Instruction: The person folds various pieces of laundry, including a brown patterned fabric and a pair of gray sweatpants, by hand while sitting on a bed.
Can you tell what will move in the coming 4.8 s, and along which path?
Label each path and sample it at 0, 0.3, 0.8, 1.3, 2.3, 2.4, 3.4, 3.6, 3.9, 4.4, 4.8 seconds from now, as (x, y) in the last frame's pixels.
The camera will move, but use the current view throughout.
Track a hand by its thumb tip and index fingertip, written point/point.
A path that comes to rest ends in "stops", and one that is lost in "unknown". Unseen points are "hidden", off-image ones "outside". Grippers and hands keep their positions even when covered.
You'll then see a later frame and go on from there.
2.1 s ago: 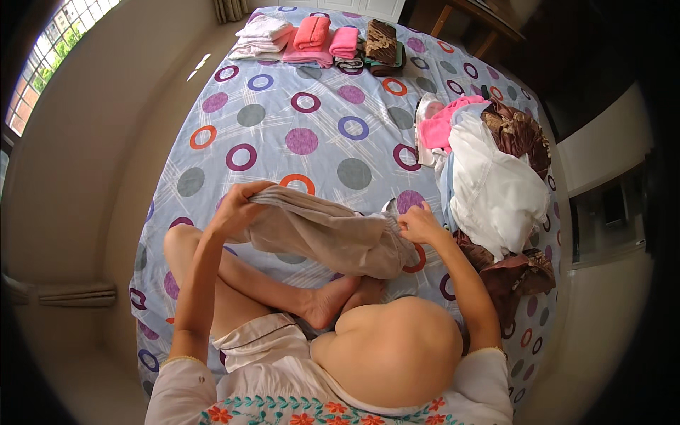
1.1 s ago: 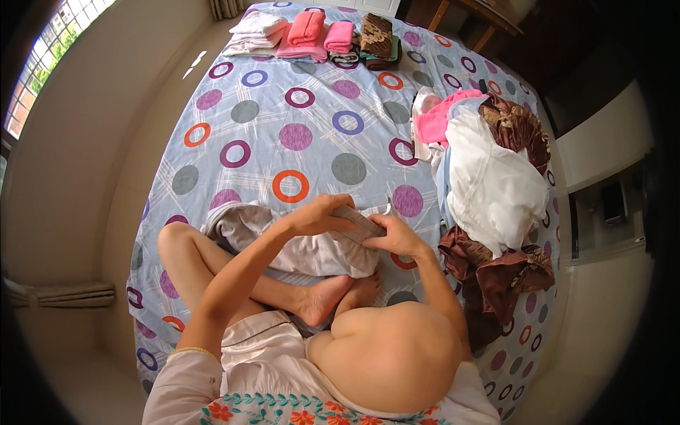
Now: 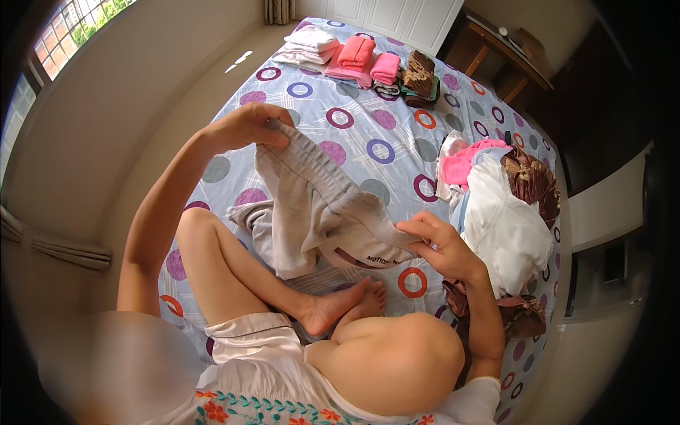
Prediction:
gray sweatpants: (319, 212) (299, 184) (329, 213) (379, 48) (350, 197) (349, 197) (353, 187) stops
left hand: (285, 144)/(291, 135) (285, 119)/(292, 108) (259, 180)/(274, 170) outside (286, 252)/(280, 250) (290, 258)/(288, 255) (350, 241)/(348, 247) (338, 236)/(337, 247) (328, 248)/(331, 246) (334, 232)/(339, 229) (304, 221)/(299, 236)
right hand: (411, 246)/(395, 226) (397, 236)/(386, 223) (441, 212)/(442, 206) (537, 50)/(528, 34) (362, 284)/(362, 281) (350, 268)/(357, 267) (347, 210)/(342, 209) (346, 219)/(336, 219) (335, 244)/(327, 243) (337, 239)/(337, 238) (359, 250)/(363, 252)

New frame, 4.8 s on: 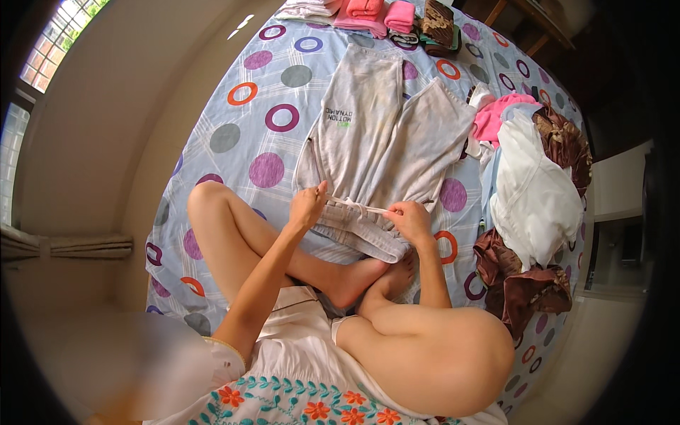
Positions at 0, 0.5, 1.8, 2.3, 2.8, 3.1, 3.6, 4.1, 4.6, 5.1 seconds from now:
left hand: (325, 184)/(320, 200) (305, 192)/(295, 200) (336, 217)/(335, 215) (317, 210)/(321, 211) (347, 204)/(347, 210) (332, 201)/(331, 199) (347, 223)/(343, 216) (347, 219)/(344, 217) (340, 216)/(338, 205) (337, 222)/(335, 221)
right hand: (386, 213)/(390, 215) (399, 229)/(403, 231) (380, 219)/(385, 222) (404, 239)/(395, 241) (364, 209)/(365, 197) (395, 207)/(398, 201) (356, 220)/(359, 217) (362, 225)/(363, 224) (386, 219)/(385, 213) (395, 223)/(393, 231)

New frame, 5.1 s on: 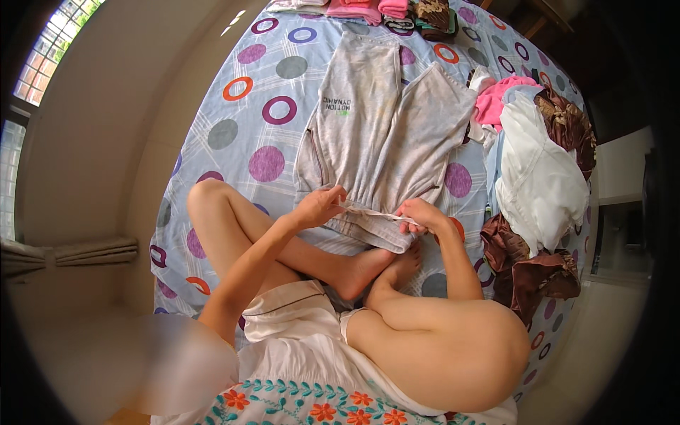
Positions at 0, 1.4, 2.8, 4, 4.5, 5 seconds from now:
left hand: (341, 212)/(338, 212) (357, 210)/(354, 210) (346, 209)/(349, 205) (334, 210)/(336, 205) (310, 211)/(315, 192) (297, 180)/(301, 169)
right hand: (400, 211)/(398, 219) (361, 206)/(358, 203) (367, 217)/(371, 216) (379, 216)/(384, 216) (397, 243)/(400, 229) (420, 209)/(424, 204)

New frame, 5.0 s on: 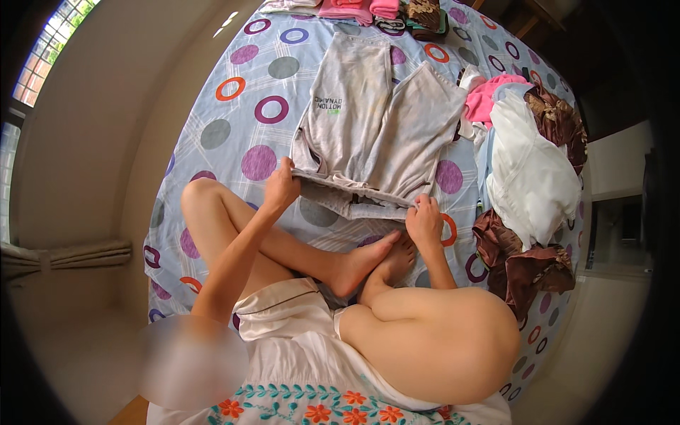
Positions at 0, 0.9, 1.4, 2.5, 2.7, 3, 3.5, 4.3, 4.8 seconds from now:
gray sweatpants: (372, 130) (407, 91) outside outside outside (376, 111) (381, 130) (370, 127) (370, 127)
left hand: (294, 178)/(298, 168) (278, 45)/(294, 46) outside outside outside (305, 152)/(315, 143) (309, 195)/(312, 176) (344, 196)/(346, 185) (346, 218)/(342, 182)
right hand: (415, 207)/(419, 202) (512, 101)/(503, 92) (565, 14)/(548, 2) (568, 7)/outside (554, 57)/(542, 26) (434, 192)/(427, 184) (410, 225)/(406, 213) (373, 203)/(377, 200) (399, 205)/(399, 199)

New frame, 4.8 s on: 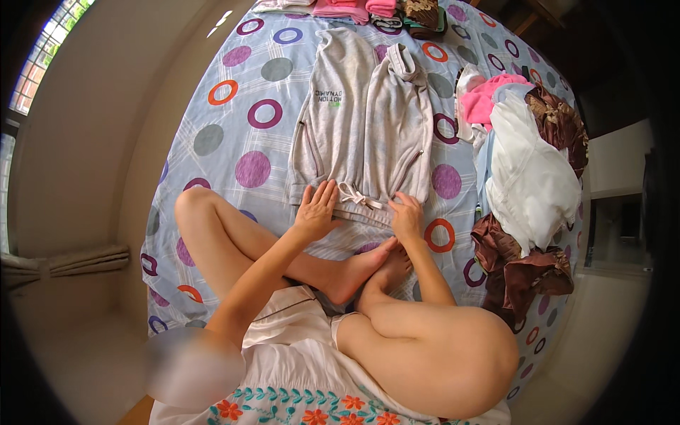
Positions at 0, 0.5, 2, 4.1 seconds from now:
left hand: (340, 223)/(335, 187) (303, 152)/(292, 146) (319, 162)/(303, 134) (396, 181)/(390, 171)
right hand: (393, 209)/(393, 202) (419, 163)/(431, 168) (401, 182)/(416, 164) (414, 183)/(411, 173)

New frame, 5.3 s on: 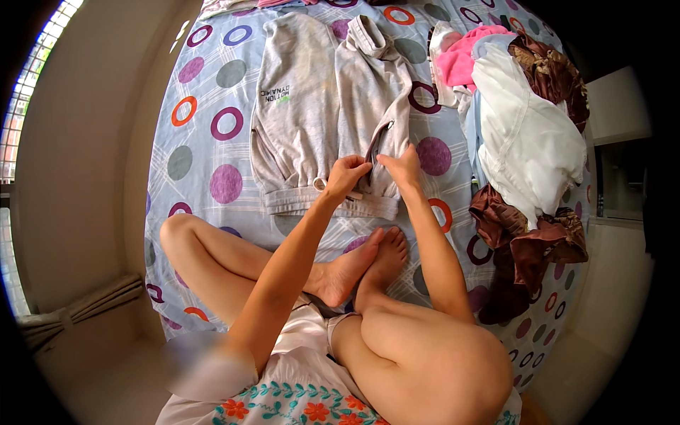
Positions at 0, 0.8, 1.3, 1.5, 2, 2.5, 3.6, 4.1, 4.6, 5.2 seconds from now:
gray sweatpants: (331, 117) (333, 116) (336, 114) (329, 114) (333, 114) (333, 114) (316, 109) (313, 158) (309, 138) (307, 153)
left hand: (369, 164)/(370, 168) (374, 185)/(375, 166) (378, 189)/(383, 175) (349, 174)/(339, 151) (288, 155)/(262, 136) (289, 155)/(259, 131) (356, 201)/(355, 170) (288, 278)/(302, 264) (271, 243)/(279, 231) (307, 267)/(312, 255)
right hand: (379, 155)/(402, 146) (397, 155)/(405, 148) (413, 138)/(422, 133) (388, 144)/(400, 125) (401, 148)/(413, 131) (402, 155)/(420, 139) (380, 143)/(384, 141) (368, 133)/(382, 110) (365, 15)/(373, 6) (342, 110)/(362, 111)

